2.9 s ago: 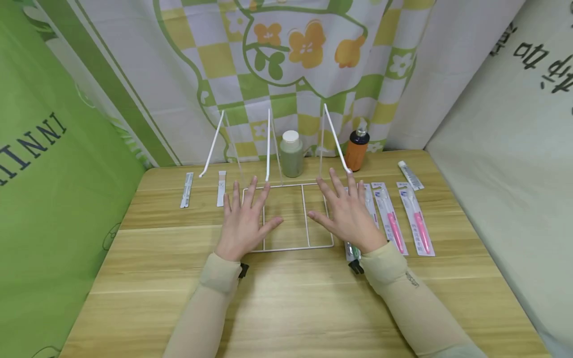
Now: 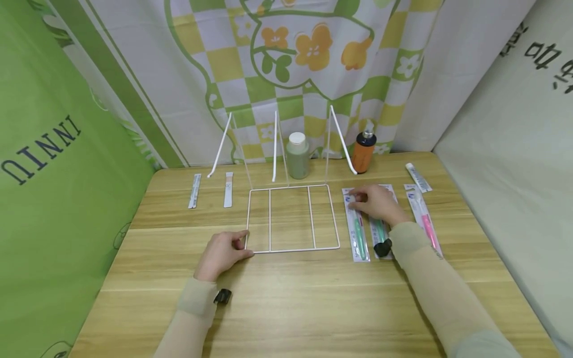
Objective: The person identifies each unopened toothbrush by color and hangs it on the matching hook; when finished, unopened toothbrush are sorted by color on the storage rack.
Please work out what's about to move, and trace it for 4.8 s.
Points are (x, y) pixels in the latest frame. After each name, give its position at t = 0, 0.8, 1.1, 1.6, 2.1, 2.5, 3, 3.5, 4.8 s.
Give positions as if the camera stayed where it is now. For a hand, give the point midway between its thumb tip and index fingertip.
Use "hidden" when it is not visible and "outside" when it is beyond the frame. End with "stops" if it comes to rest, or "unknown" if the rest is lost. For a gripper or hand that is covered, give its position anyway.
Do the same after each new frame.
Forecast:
packaged green toothbrush: (356, 226) (356, 223) (351, 220) (339, 211) (330, 207) (311, 212) (294, 216) (283, 218) (280, 194)
right hand: (352, 199) (349, 196) (344, 193) (336, 190) (329, 186) (311, 193) (296, 198) (285, 203) (280, 179)

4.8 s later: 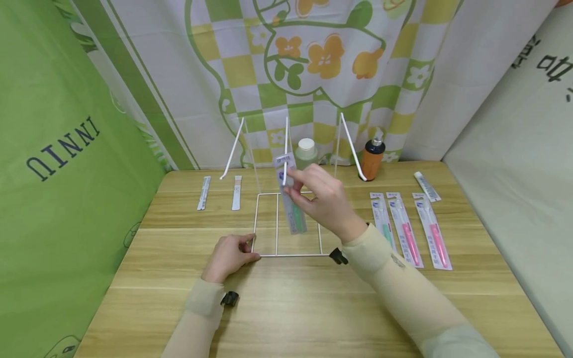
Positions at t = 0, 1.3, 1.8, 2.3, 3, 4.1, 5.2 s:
packaged green toothbrush: (292, 197) (291, 162) (291, 159) stops
packaged green toothbrush: (383, 226) (383, 226) (383, 226) (383, 226) (383, 226) (383, 226) (395, 229)
right hand: (290, 182) (291, 146) (291, 145) (292, 146) (308, 159) (363, 189) (378, 203)

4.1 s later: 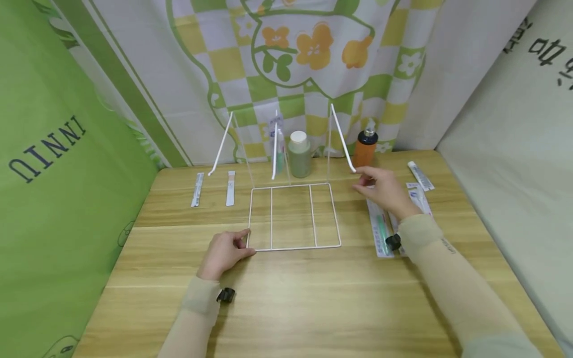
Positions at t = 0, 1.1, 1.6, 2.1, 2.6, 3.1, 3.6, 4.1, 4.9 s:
packaged green toothbrush: (380, 224) (379, 221) (379, 221) (378, 220) (377, 220) (378, 219) (375, 218) (369, 212) (344, 206)
right hand: (356, 181) (372, 194) (373, 195) (373, 195) (371, 194) (372, 194) (372, 192) (369, 185) (344, 178)

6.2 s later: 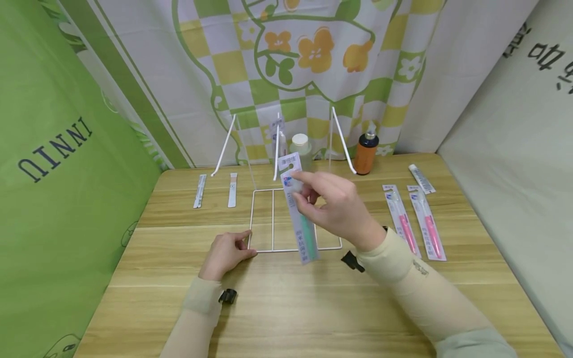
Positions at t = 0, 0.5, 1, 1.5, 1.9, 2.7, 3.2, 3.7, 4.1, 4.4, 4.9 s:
packaged green toothbrush: (299, 210) (294, 214) (290, 215) (288, 215) (289, 216) (287, 198) (286, 183) (284, 173) (283, 170) stops
right hand: (298, 187) (292, 192) (287, 196) (285, 198) (284, 199) (287, 180) (285, 165) (285, 156) stops

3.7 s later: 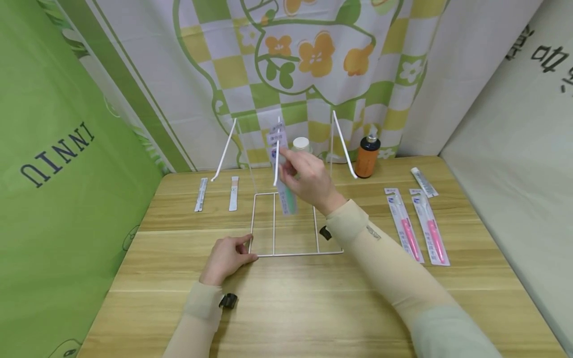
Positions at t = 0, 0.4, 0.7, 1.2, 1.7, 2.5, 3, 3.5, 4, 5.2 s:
right hand: (285, 159) (286, 156) (286, 155) (285, 157) (289, 162) (345, 182) (375, 182) (391, 185) (394, 192) (395, 197)

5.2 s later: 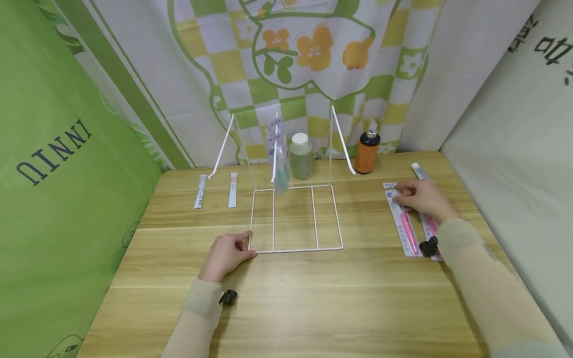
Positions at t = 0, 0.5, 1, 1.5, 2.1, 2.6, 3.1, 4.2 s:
packaged pink toothbrush: (403, 220) (403, 221) (402, 222) (396, 219) (391, 211) (385, 208) hidden (371, 220)
right hand: (395, 193) (394, 194) (394, 194) (396, 190) (392, 180) (382, 169) (372, 170) (369, 193)

